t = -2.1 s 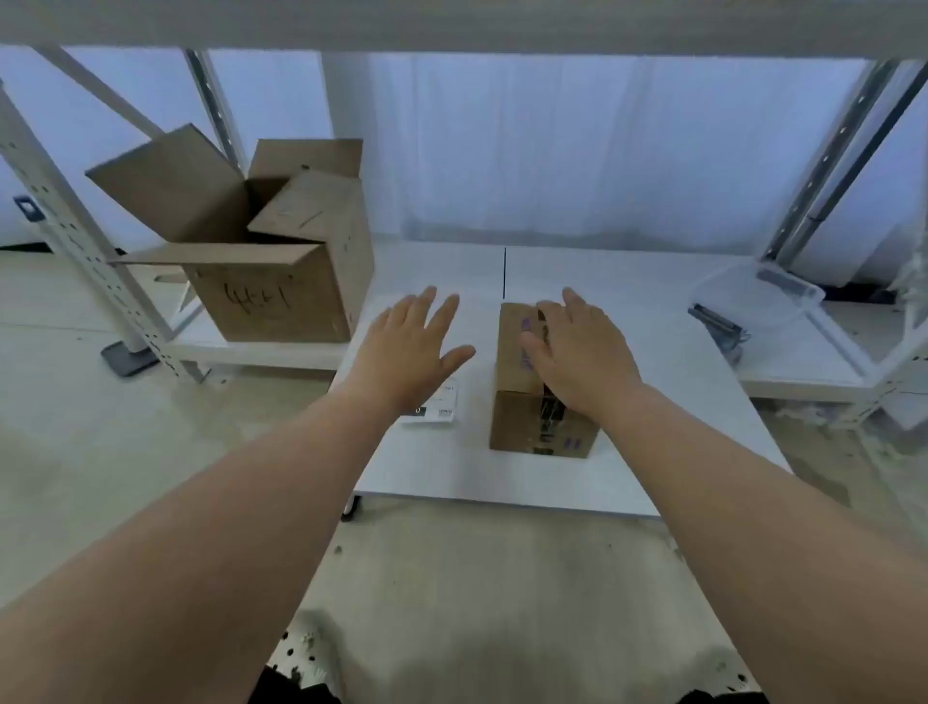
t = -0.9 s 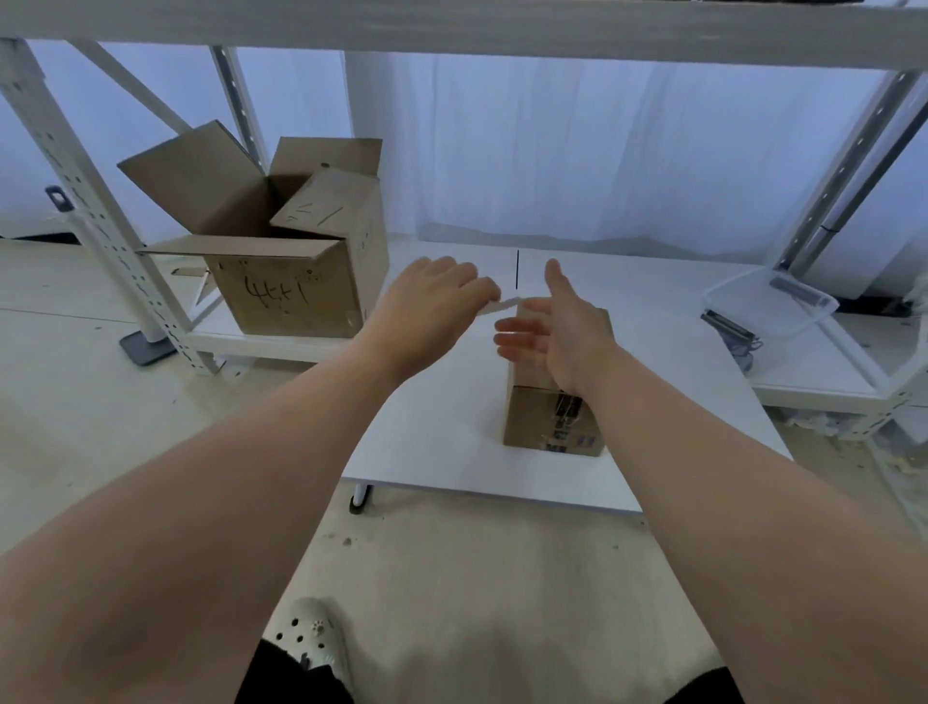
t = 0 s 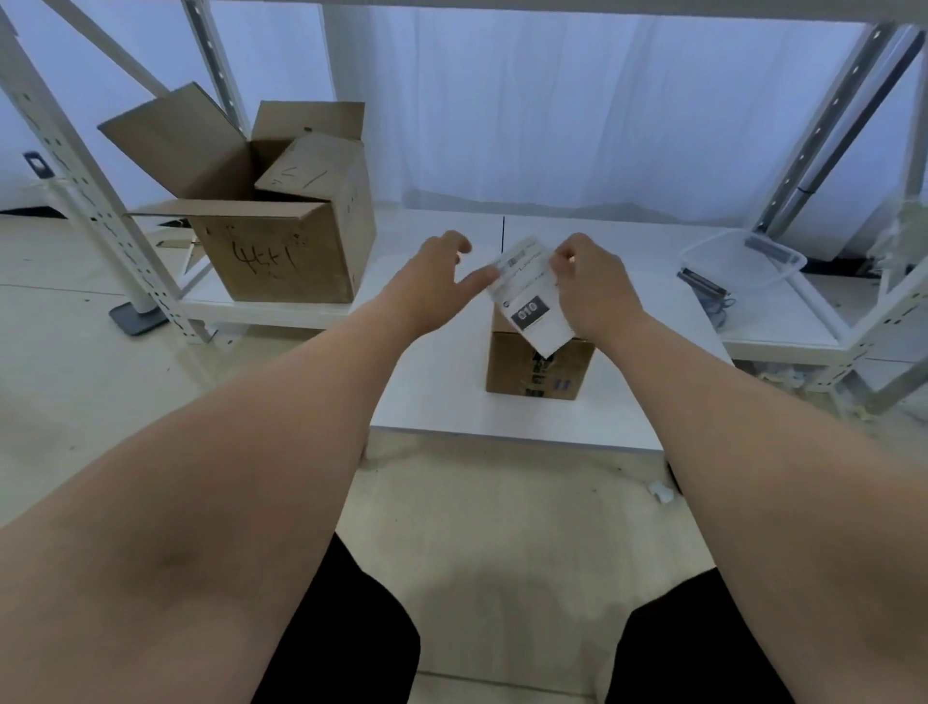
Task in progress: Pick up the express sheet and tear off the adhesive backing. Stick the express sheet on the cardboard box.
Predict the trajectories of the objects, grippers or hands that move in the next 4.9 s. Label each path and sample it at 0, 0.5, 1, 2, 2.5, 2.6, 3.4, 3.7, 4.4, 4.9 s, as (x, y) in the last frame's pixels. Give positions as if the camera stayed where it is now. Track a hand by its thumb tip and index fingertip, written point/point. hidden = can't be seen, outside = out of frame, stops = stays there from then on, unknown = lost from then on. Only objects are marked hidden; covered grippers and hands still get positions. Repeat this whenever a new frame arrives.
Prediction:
white printed shipping label: (531, 298) (491, 299) (495, 284) (539, 266) (530, 274) (521, 273) (480, 250) (494, 216) (464, 209) (480, 247)
left hand: (496, 266)/(470, 246) (466, 226)/(454, 237) (471, 207)/(453, 247) (478, 260)/(479, 270) (497, 267)/(486, 282) (487, 265)/(473, 278) (485, 255)/(481, 267) (488, 236)/(479, 248) (481, 229)/(475, 244) (477, 230)/(475, 238)
right hand: (559, 254)/(554, 262) (488, 255)/(509, 279) (508, 242)/(540, 283) (570, 214)/(558, 233) (547, 219)/(541, 235) (539, 237)/(546, 223) (493, 241)/(485, 253) (479, 244)/(481, 245) (479, 245)/(470, 237) (487, 242)/(482, 227)

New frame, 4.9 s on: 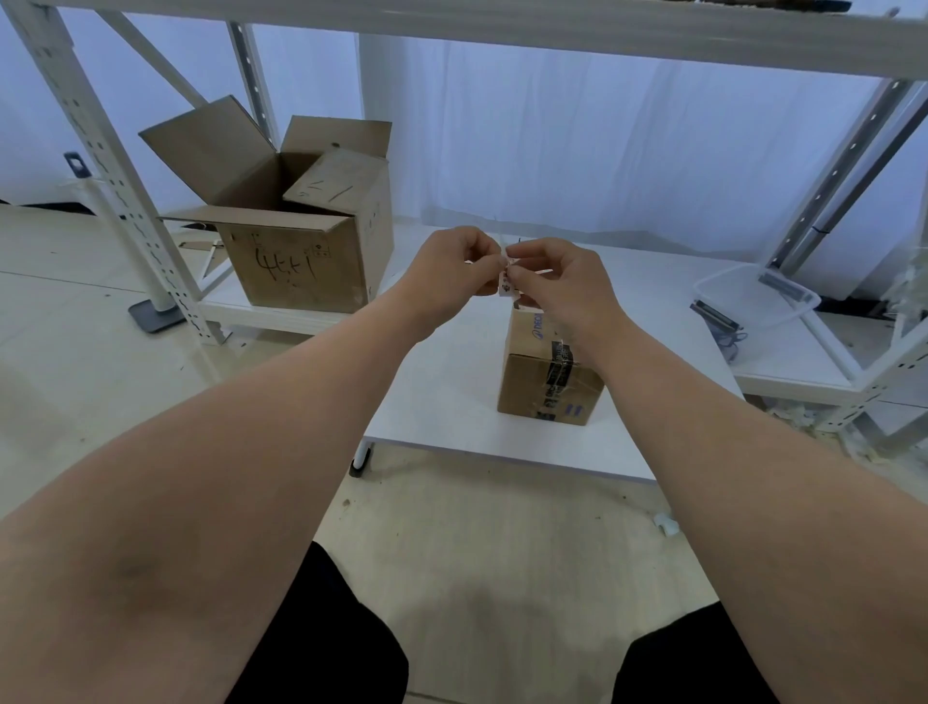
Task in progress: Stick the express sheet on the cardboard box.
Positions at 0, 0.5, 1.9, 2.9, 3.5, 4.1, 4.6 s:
white printed shipping label: (506, 276) (500, 287) (498, 283) (498, 275) (510, 296) (509, 315) (508, 317)
left hand: (501, 257)/(499, 265) (513, 272)/(515, 272) (500, 270)/(497, 275) (500, 264)/(500, 274) (504, 270)/(511, 275) (502, 264)/(501, 274) (503, 271)/(502, 278)
right hand: (510, 269)/(506, 255) (517, 261)/(518, 258) (505, 278)/(500, 269) (507, 271)/(505, 259) (514, 262)/(510, 262) (512, 269)/(506, 269) (507, 276)/(505, 281)

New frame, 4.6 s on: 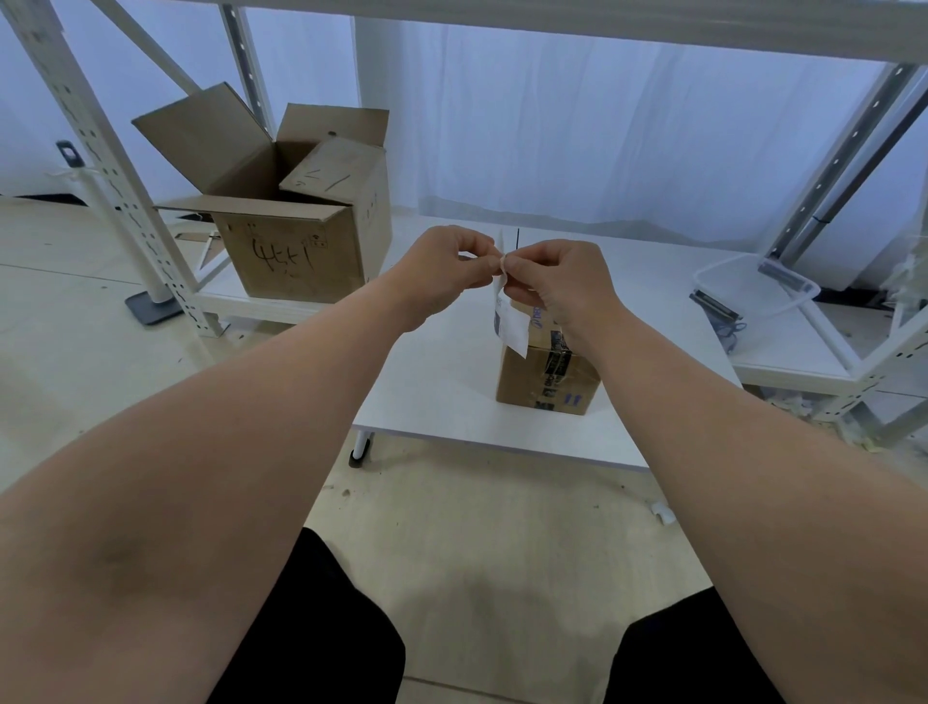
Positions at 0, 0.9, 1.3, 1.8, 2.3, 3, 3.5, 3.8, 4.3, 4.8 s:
white printed shipping label: (508, 305) (507, 308) (507, 313) (506, 312) (508, 306) (507, 298) (504, 295) (506, 294) (511, 299) (506, 280)
left hand: (502, 259)/(501, 265) (499, 254)/(498, 264) (491, 246)/(493, 255) (492, 244)/(491, 255) (498, 250)/(496, 264) (504, 255)/(498, 265) (495, 259)/(493, 269) (489, 233)/(491, 251) (498, 265)/(497, 270) (509, 259)/(500, 265)

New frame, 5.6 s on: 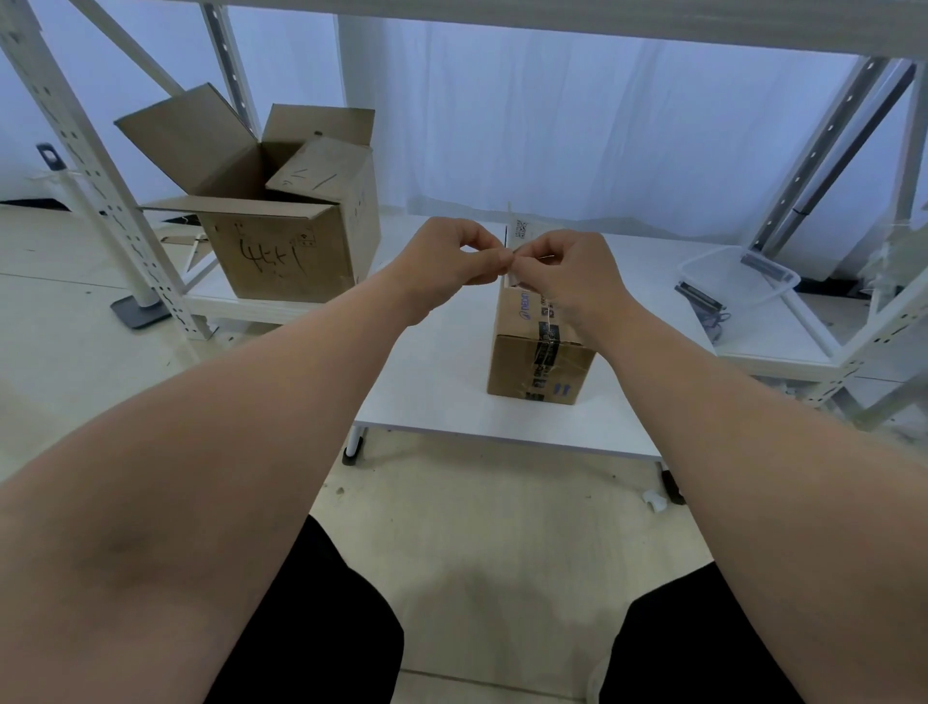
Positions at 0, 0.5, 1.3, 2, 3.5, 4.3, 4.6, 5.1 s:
white printed shipping label: (518, 240) (520, 274) (551, 220) (511, 255) (522, 246) (512, 259) (517, 267) (528, 239)
left hand: (511, 253)/(504, 261) (528, 259)/(521, 265) (533, 247)/(524, 254) (515, 242)/(510, 243) (511, 243)/(498, 226) (500, 236)/(495, 216) (527, 246)/(508, 256) (513, 240)/(516, 257)
right hand: (513, 263)/(513, 270) (525, 255)/(523, 259) (526, 246)/(526, 253) (519, 223)/(521, 224) (522, 247)/(518, 247) (515, 249)/(515, 257) (517, 256)/(522, 268) (509, 241)/(517, 252)

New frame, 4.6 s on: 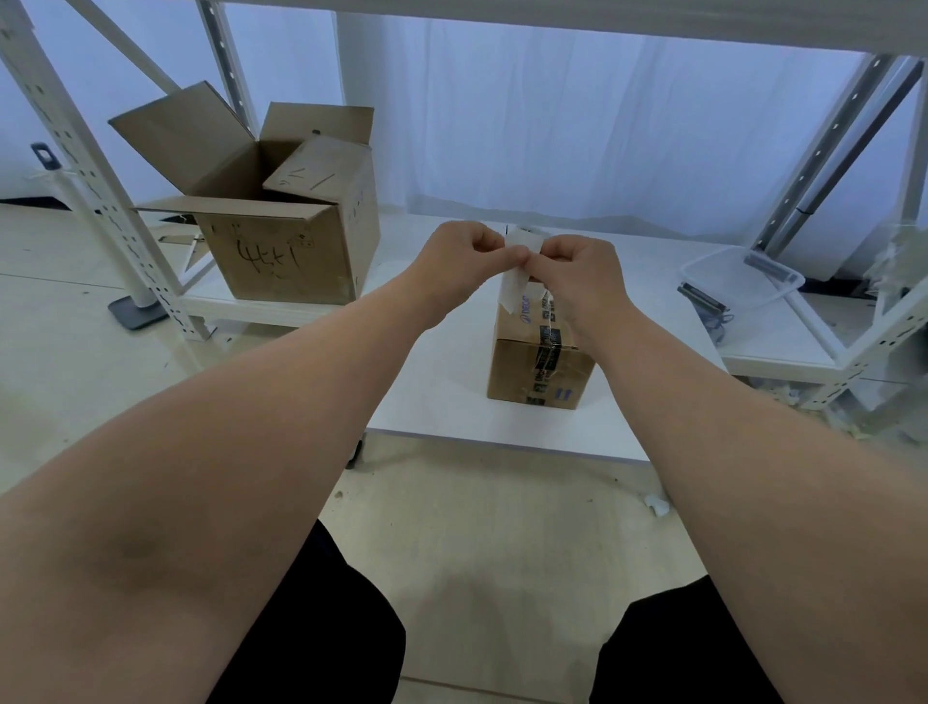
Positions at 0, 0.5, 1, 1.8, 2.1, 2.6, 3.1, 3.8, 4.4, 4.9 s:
white printed shipping label: (518, 271) (529, 243) (513, 271) (515, 291) (514, 304) (518, 267) (513, 265) (516, 260) (536, 221) (500, 222)
left hand: (527, 250)/(508, 260) (513, 244)/(516, 260) (502, 224)/(484, 215) (506, 263)/(500, 266) (510, 275)/(499, 258) (520, 263)/(492, 251) (509, 262)/(488, 233) (510, 253)/(502, 253) (505, 236)/(498, 244) (505, 226)/(498, 232)
right hand: (518, 259)/(523, 272) (509, 245)/(518, 255) (523, 238)/(521, 259) (512, 263)/(513, 274) (521, 278)/(513, 280) (517, 259)/(513, 264) (523, 257)/(515, 259) (519, 252)/(513, 255) (504, 227)/(503, 241) (511, 233)/(504, 242)

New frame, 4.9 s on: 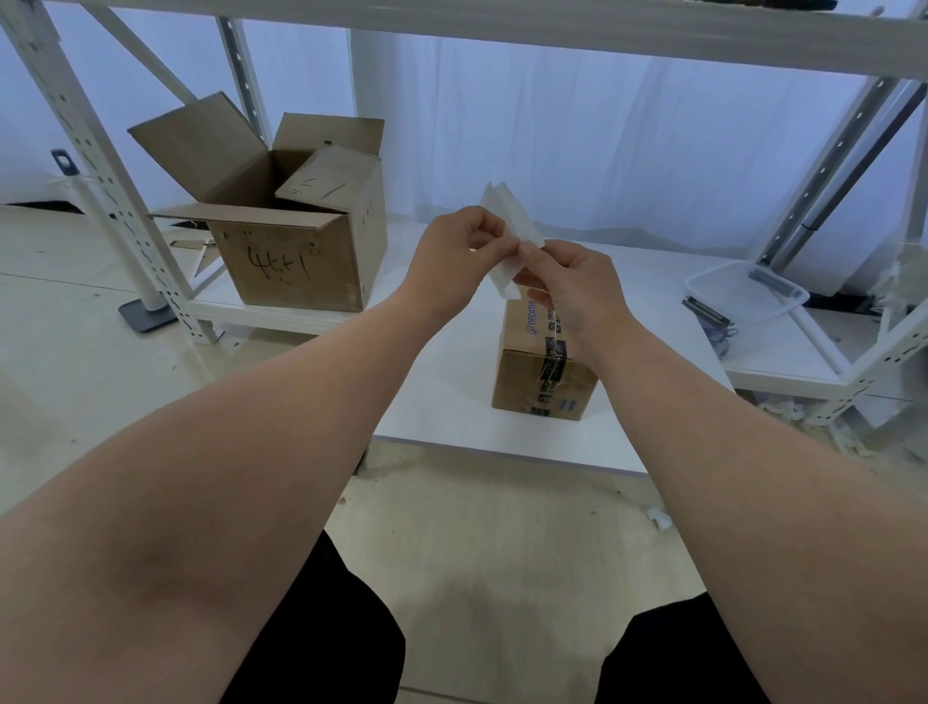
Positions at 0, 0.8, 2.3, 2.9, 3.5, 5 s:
white printed shipping label: (509, 235) (540, 258) (532, 269) (543, 266) (553, 257) (573, 236)
translucent label backing paper: hidden hidden (483, 293) (481, 274) (488, 248) (439, 269)
left hand: (514, 239)/(507, 245) (510, 256)/(502, 264) (491, 269)/(484, 263) (474, 251)/(462, 249) (478, 215)/(444, 213) (418, 245)/(419, 245)
right hand: (520, 247)/(512, 255) (531, 261)/(533, 257) (528, 262)/(520, 254) (555, 255)/(556, 241) (580, 240)/(616, 237) (578, 240)/(588, 252)

